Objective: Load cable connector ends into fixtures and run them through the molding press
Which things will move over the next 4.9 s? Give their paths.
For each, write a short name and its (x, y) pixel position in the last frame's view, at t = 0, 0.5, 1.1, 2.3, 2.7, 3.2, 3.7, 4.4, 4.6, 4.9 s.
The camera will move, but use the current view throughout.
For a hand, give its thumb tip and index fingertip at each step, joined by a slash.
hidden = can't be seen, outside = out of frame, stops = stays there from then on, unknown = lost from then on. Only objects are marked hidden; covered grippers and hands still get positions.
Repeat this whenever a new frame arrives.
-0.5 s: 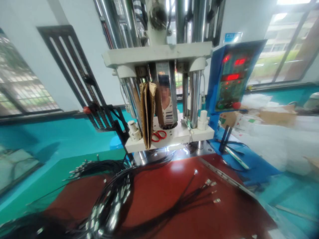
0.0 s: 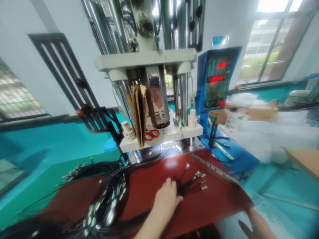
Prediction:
long metal fixture bar: (215, 169) (215, 169) (215, 169) (215, 169) (212, 171) (191, 177) (189, 175) (193, 176) stops
small bunch of black cables with connectors: (177, 191) (180, 193) (187, 195) (187, 197) (186, 191) (186, 190) (188, 192) (188, 188) stops
left hand: (180, 196)/(176, 181) (187, 196)/(180, 196) (192, 190)/(190, 195) (197, 186)/(196, 191) (194, 189)/(189, 191) (194, 191)/(192, 192) (197, 194)/(197, 196) (194, 188)/(191, 190) (195, 189)/(194, 189) (193, 190)/(192, 191)
right hand: (241, 217)/(239, 205) (213, 225)/(204, 206) (195, 174)/(190, 160) (195, 169)/(189, 162) (225, 186)/(222, 183) (196, 178)/(191, 176) (195, 181)/(191, 176) stops

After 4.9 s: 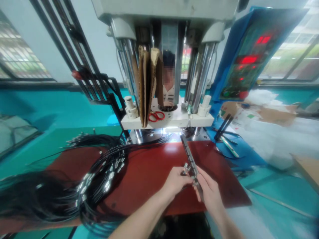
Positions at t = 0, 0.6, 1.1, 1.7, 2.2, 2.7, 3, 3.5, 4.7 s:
long metal fixture bar: (192, 167) (191, 166) (189, 167) (188, 168) (187, 169) (189, 168) (188, 169) stops
small bunch of black cables with connectors: (183, 173) (176, 169) (180, 177) (169, 178) (175, 178) (170, 181) (171, 183) (170, 186) (165, 190)
left hand: (192, 180)/(190, 181) (185, 165)/(187, 171) (189, 175)/(188, 180) (174, 157)/(172, 161) (183, 167)/(180, 172) (172, 157)/(175, 162) (179, 162)/(178, 168) (179, 165)/(176, 168) (176, 162)/(173, 165)

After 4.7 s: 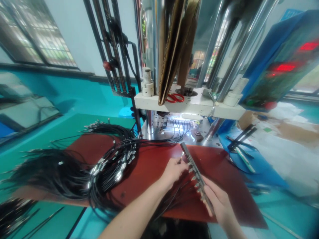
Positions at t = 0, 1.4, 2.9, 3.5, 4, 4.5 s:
long metal fixture bar: (197, 177) (196, 177) (184, 158) (184, 158) (184, 158) hidden
long metal fixture bar: (180, 119) (180, 119) hidden hidden (187, 126) (196, 143)
small bunch of black cables with connectors: (172, 139) (172, 139) (173, 138) (173, 137) (188, 148) (203, 172)
left hand: (189, 166)/(185, 169) (185, 161)/(181, 164) (172, 148)/(171, 142) (169, 146)/(170, 140) (183, 178)/(186, 168) (214, 178)/(208, 185)

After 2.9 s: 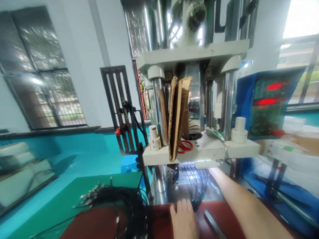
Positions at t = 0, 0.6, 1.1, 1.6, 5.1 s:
long metal fixture bar: (215, 226) (215, 226) (215, 226) hidden outside
long metal fixture bar: hidden hidden (201, 175) (219, 202) (255, 238)
small bunch of black cables with connectors: (192, 196) (191, 193) (219, 216) outside hidden
left hand: (194, 213)/(190, 201) (190, 209)/(188, 198) outside outside unknown

